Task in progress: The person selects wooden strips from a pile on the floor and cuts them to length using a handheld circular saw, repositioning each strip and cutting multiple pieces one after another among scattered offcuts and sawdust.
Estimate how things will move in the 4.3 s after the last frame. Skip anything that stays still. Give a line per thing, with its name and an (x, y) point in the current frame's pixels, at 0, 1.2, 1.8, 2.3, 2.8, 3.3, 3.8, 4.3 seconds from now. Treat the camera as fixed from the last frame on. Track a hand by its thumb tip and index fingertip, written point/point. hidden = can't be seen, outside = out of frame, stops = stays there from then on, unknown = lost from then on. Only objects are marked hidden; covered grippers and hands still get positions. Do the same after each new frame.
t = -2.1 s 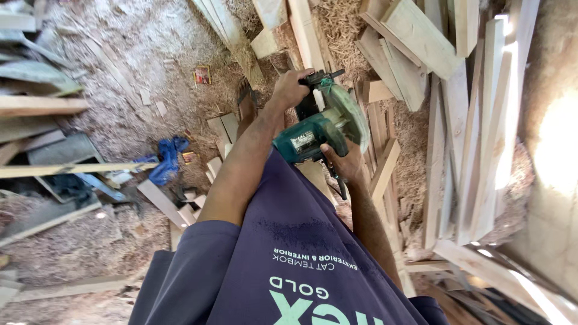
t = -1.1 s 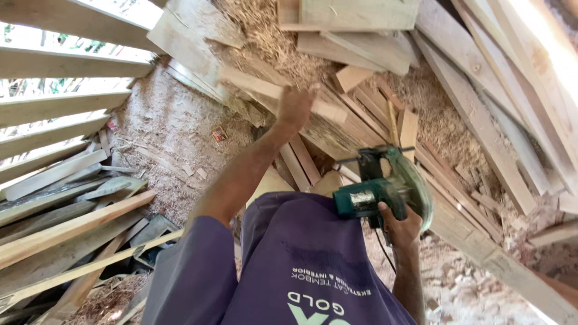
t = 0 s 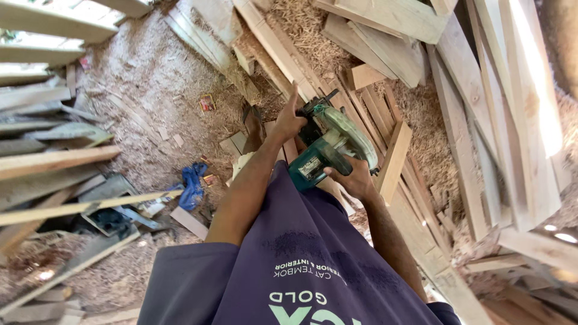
green circular saw: (330, 146) (322, 122) (316, 113) (313, 109) (309, 105) (313, 112) (346, 169) (372, 227)
short pale pinkish plank: (275, 50) (278, 45) (274, 35) (274, 32) (271, 29) (272, 32) (277, 56) (271, 61)
left hand: (305, 119)/(293, 76) (297, 92)/(298, 67) (291, 83)/(294, 57) (289, 80)/(292, 55) (285, 76)/(289, 51) (288, 84)/(289, 58) (289, 101)/(288, 87) (284, 61)/(272, 65)
right hand: (324, 170)/(333, 170) (320, 143)/(330, 146) (314, 132)/(326, 138) (311, 126)/(323, 132) (306, 123)/(317, 128) (309, 131)/(321, 134) (332, 196)/(342, 192) (354, 244)/(360, 247)

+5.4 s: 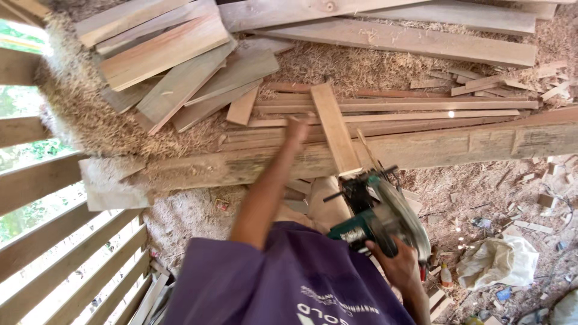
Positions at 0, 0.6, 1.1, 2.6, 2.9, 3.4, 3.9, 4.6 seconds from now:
green circular saw: (379, 217) (402, 202) (344, 162) (257, 176) (250, 176) (232, 175) (218, 175) (207, 177)
short tan plank: (334, 128) (302, 123) (179, 162) (160, 167) (160, 166) (162, 167) (152, 165) (144, 167)
left hand: (320, 113)/(300, 114) (310, 128)/(290, 114) (219, 152)/(201, 171) (232, 175)/(200, 161) (229, 171)/(199, 156) (212, 169)/(198, 154) (201, 168)/(189, 153) (189, 168)/(178, 155)
right hand: (368, 243)/(377, 245) (399, 221)/(406, 227) (350, 182)/(364, 173) (267, 203)/(281, 188) (256, 203)/(270, 190) (237, 196)/(248, 187) (219, 196)/(232, 187) (204, 201)/(220, 188)

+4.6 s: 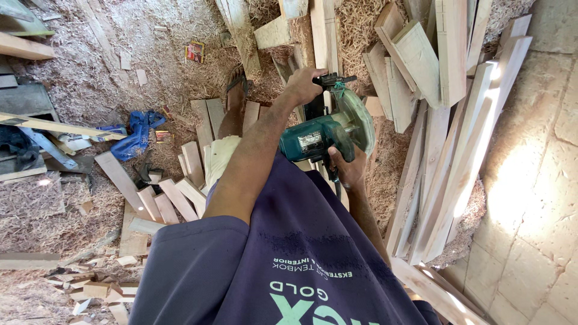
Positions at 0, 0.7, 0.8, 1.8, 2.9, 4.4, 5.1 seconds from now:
green circular saw: (330, 126) (330, 125) (328, 136) (341, 226) (328, 167) (330, 133) (331, 126)
short tan plank: (322, 38) (323, 38) (323, 41) (317, 85) (321, 59) (326, 50) (325, 44)
left hand: (319, 90)/(327, 71) (317, 88)/(327, 66) (316, 102)/(320, 88) (326, 102)/(333, 100) (314, 131)/(321, 89) (320, 96)/(330, 74) (321, 87)/(331, 64)
right hand: (330, 147)/(332, 151) (330, 146)/(330, 150) (327, 159)/(328, 158) (335, 237)/(331, 238) (323, 188)/(325, 185) (330, 156)/(334, 163) (330, 148)/(332, 152)

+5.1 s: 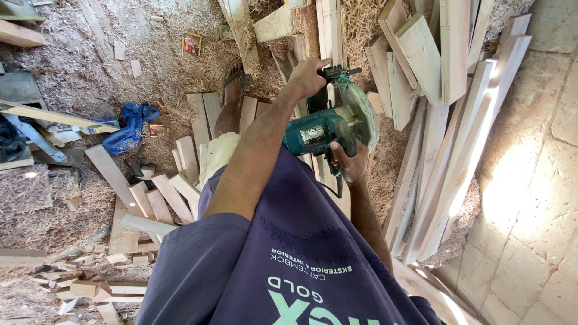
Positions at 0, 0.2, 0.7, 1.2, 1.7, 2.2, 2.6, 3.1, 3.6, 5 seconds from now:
green circular saw: (332, 120) (331, 119) (334, 121) (333, 180) (347, 195) (334, 190) (336, 194) (334, 192) (339, 188) (358, 212)
short tan plank: (329, 36) (329, 35) (326, 54) (326, 54) (326, 54) (310, 63) (371, 81) (448, 53) (448, 53) hidden
left hand: (323, 81)/(333, 58) (322, 80)/(333, 57) (321, 81)/(318, 70) (314, 148)/(293, 150) (307, 83)/(297, 91) (327, 64)/(318, 73) (382, 102)/(373, 85) (329, 118)/(327, 117) (252, 182)/(246, 182) (238, 273)/(241, 270)
right hand: (332, 142)/(334, 147) (330, 141)/(333, 146) (333, 142)/(334, 146) (330, 200)/(329, 197) (334, 210)/(334, 207) (325, 208)/(324, 203) (329, 201)/(330, 198) (327, 198)/(326, 196) (333, 204)/(335, 187) (364, 216)/(370, 217)

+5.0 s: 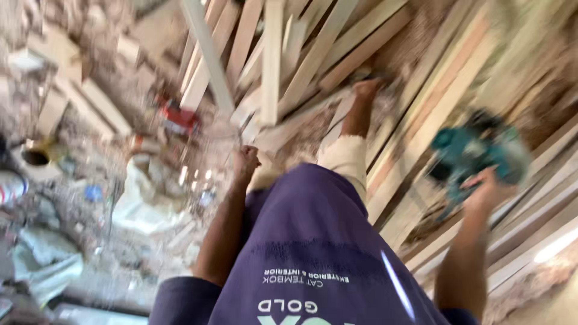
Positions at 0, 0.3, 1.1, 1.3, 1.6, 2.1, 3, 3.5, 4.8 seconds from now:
green circular saw: (479, 158) (480, 151) (470, 158) (473, 160) (477, 163) (481, 162) (448, 165) (460, 161) (424, 160)
left hand: (256, 147)/(259, 150) (221, 194)/(225, 198) (247, 207)/(249, 208) (242, 211)/(245, 212) (231, 215)/(232, 216) (231, 205)/(231, 206) (286, 121)/(284, 124) (326, 88)/(323, 88) outside
right hand: (485, 166)/(492, 173) (494, 160)/(499, 163) (484, 174)/(491, 177) unknown

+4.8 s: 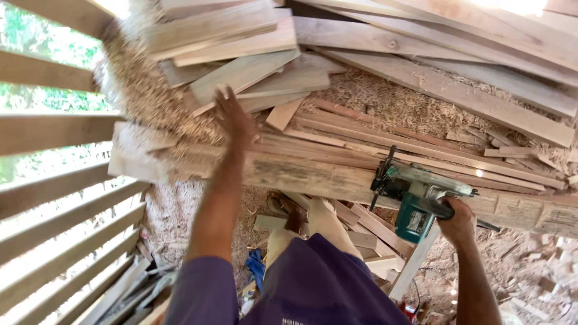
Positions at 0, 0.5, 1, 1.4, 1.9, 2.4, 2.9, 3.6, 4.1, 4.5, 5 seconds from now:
green circular saw: (420, 197) (416, 202) (419, 206) (419, 209) (423, 208) (423, 208) (421, 207) (422, 204) (421, 203) (420, 198) (426, 187)
short tan plank: (210, 29) (210, 29) (210, 29) (210, 29) (210, 29) (210, 29) (210, 29) (210, 29) (222, 42) (211, 84) (242, 160)
short grey-green plank: (244, 77) (293, 111) (310, 114) (318, 120) stops
left hand: (254, 115)/(227, 84) (299, 141)/(274, 121) (305, 144)/(280, 119) (294, 111)/(274, 118) (281, 98)/(285, 109) (249, 106)/(225, 82) (245, 98)/(236, 77) (197, 73)/(171, 52) (170, 50)/(172, 59) (162, 106)/(169, 106) (240, 152)/(215, 169)
right hand: (436, 209)/(439, 198) (434, 219)/(434, 210) (437, 224)/(436, 215) (437, 227)/(437, 217) (441, 226)/(442, 215) (439, 225)/(441, 215) (437, 220)/(441, 215) (437, 214)/(440, 209) (435, 214)/(438, 204) (438, 209)/(439, 197) (436, 209)/(436, 191)

